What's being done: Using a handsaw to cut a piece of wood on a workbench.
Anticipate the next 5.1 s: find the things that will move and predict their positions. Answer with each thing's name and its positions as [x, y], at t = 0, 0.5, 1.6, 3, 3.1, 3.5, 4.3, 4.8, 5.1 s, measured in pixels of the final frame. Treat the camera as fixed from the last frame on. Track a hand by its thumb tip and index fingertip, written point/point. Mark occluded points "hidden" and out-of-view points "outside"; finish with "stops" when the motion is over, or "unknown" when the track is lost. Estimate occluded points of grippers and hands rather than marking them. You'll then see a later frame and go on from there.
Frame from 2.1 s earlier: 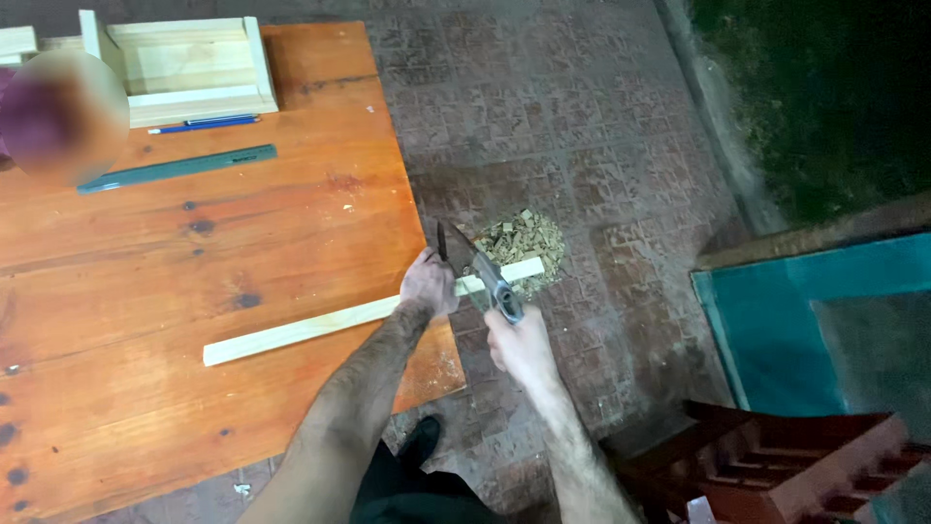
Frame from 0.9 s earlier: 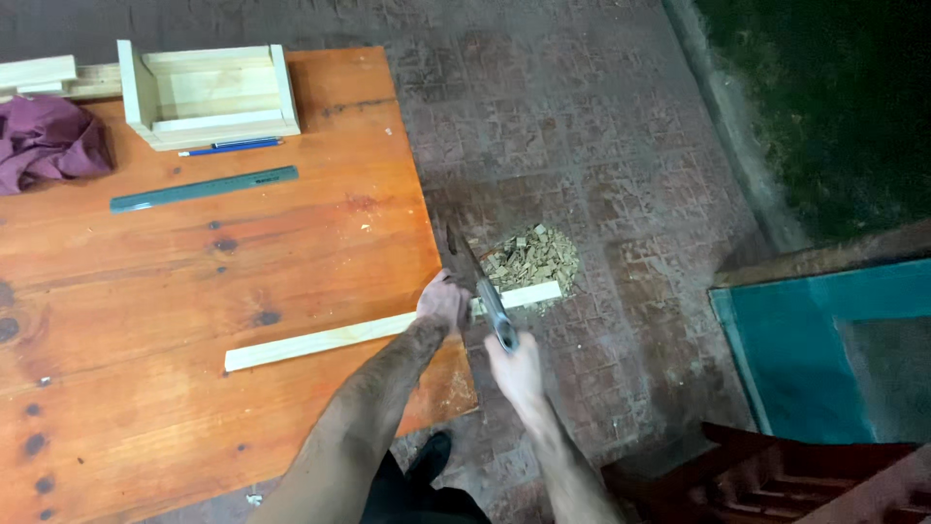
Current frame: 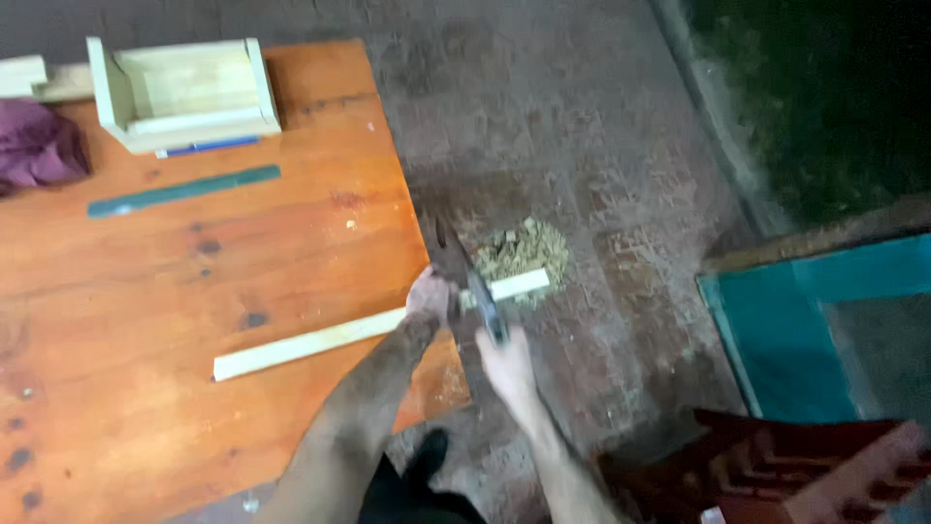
hacksaw with grey handle: [473, 279] [478, 293] [482, 298] [467, 267] [478, 291] [464, 265] [466, 267] [462, 261] [485, 300]
right hand: [481, 332]/[488, 351] [492, 352]/[501, 367] [505, 357]/[510, 378] [465, 316]/[477, 331] [485, 354]/[493, 367] [473, 310]/[477, 327] [469, 314]/[478, 327] [472, 308]/[475, 328] [497, 373]/[503, 380]

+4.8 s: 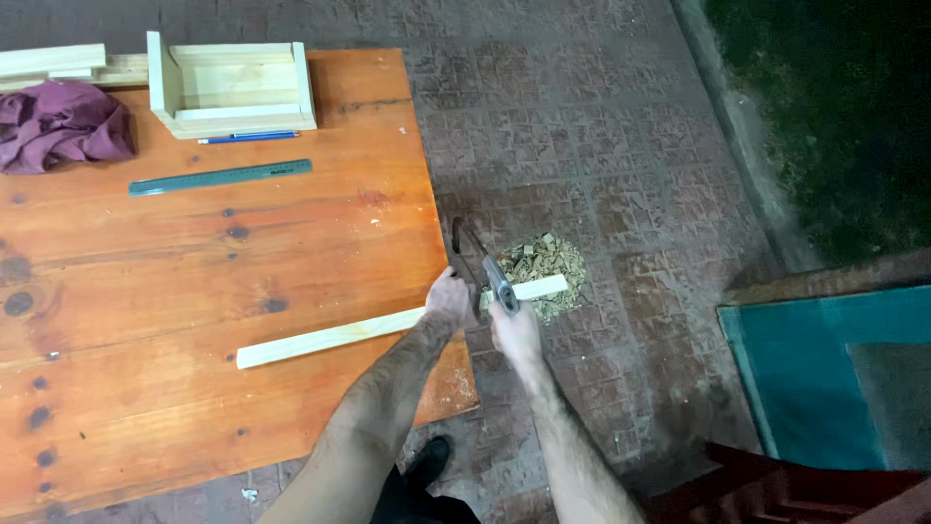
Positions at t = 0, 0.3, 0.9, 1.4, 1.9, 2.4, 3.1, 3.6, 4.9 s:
hacksaw with grey handle: [483, 262] [503, 303] [499, 296] [488, 266] [493, 271] [506, 303] [503, 303] [507, 294] [489, 271]
right hand: [489, 310]/[491, 330] [509, 376]/[516, 384] [504, 362]/[512, 374] [494, 320]/[493, 334] [495, 326]/[502, 333] [514, 367]/[516, 392] [509, 373]/[516, 379] [511, 367]/[520, 373] [491, 325]/[493, 347]

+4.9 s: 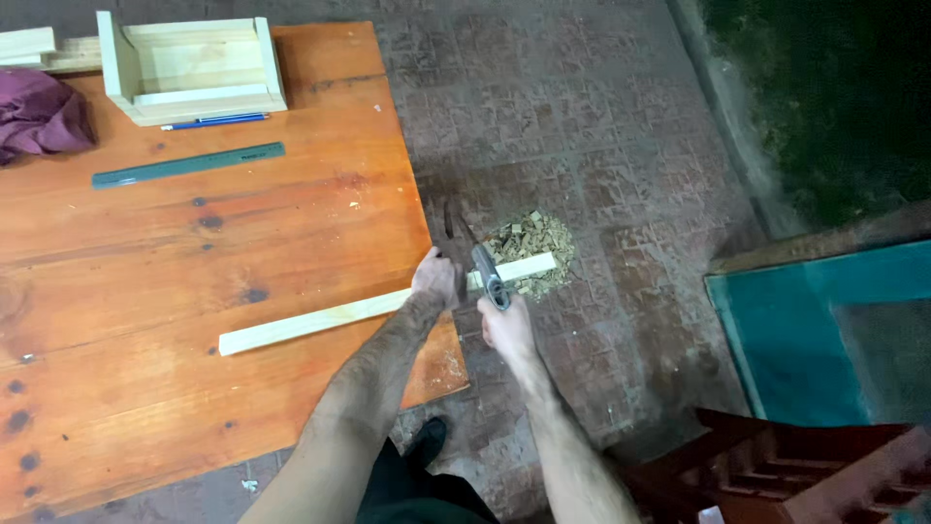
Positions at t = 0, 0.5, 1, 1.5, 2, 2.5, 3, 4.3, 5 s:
hacksaw with grey handle: [474, 252] [500, 288] [482, 262] [485, 258] [495, 280] [492, 260] [502, 258] [569, 239] [572, 243]
left hand: [461, 279]/[455, 285] [462, 281]/[457, 287] [460, 274]/[453, 288] [468, 277]/[456, 292] [471, 295]/[452, 286] [465, 282]/[457, 286] [468, 286]/[452, 281] [457, 296]/[453, 284] [456, 294]/[449, 273]
right hand: [478, 306]/[482, 328] [516, 360]/[527, 363] [487, 318]/[492, 323] [487, 296]/[497, 312] [501, 349]/[509, 355] [482, 271]/[492, 291] [485, 261]/[496, 285] [574, 278]/[581, 304] [605, 282]/[585, 332]

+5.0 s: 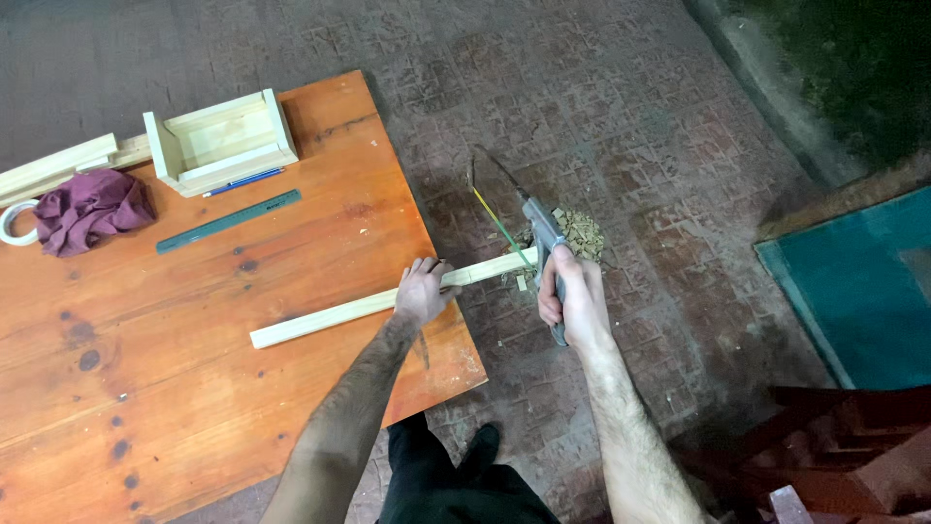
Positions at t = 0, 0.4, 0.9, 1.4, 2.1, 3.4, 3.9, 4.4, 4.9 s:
hacksaw with grey handle: [518, 218] [524, 226] [520, 224] [515, 228] [476, 248] [470, 266] [464, 273] [470, 284] [459, 273]
long pale wooden strip: [396, 297] [399, 304] [401, 310] [398, 313] [407, 312] [406, 317] [401, 320] stops
left hand: [458, 290]/[450, 272] [457, 277]/[454, 271] [456, 286]/[451, 270] [460, 298]/[457, 280] [468, 297]/[453, 285] [472, 304]/[459, 289] [469, 311]/[453, 294] [456, 291]/[448, 296] [458, 287]/[450, 291]
right hand: [553, 248]/[545, 296] [560, 258]/[548, 301] [557, 267]/[545, 306] [553, 289]/[540, 322] [502, 320]/[494, 344] [500, 329]/[495, 359] [494, 336]/[488, 370] [509, 351]/[500, 386] [482, 310]/[481, 348]

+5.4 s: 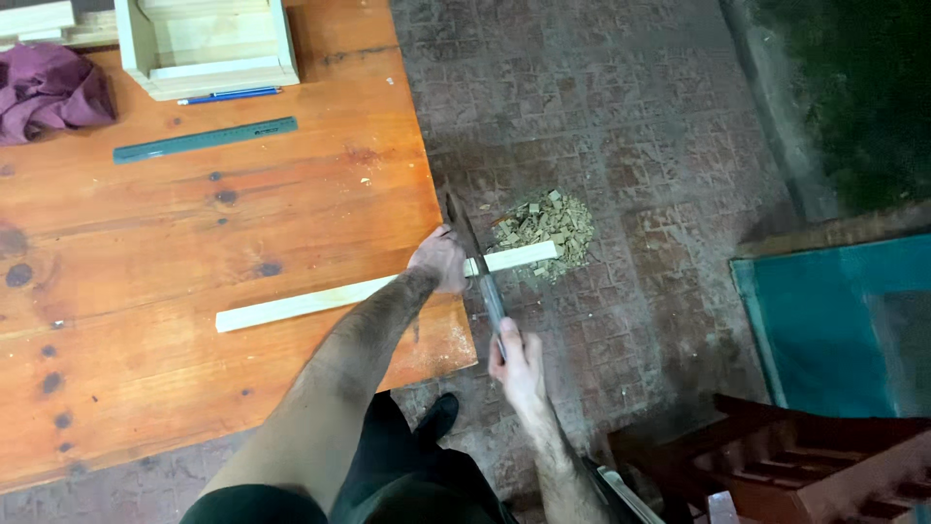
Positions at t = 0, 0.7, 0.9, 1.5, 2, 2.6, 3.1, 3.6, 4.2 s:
hacksaw with grey handle: [477, 266] [477, 272] [487, 269] [514, 250] [466, 229] [378, 190] [363, 150] [355, 128] [344, 120]
long pale wooden strip: [388, 287] [346, 301] [342, 297] [337, 295] [294, 292] [228, 307] [202, 312] [201, 302] [192, 295]
left hand: [464, 263]/[457, 265] [476, 274]/[463, 282] [466, 263]/[455, 277] [472, 278]/[465, 271] [424, 278]/[423, 264] [373, 286]/[369, 278] [351, 292]/[346, 268] [316, 294]/[312, 271] [326, 279]/[318, 259]
right hand: [503, 318]/[491, 351] [491, 313]/[485, 346] [499, 315]/[489, 349] [530, 287]/[515, 317] [462, 312]/[483, 328] [372, 285]/[401, 285] [354, 247]/[376, 237] [359, 229]/[367, 214] [357, 243]/[359, 226]

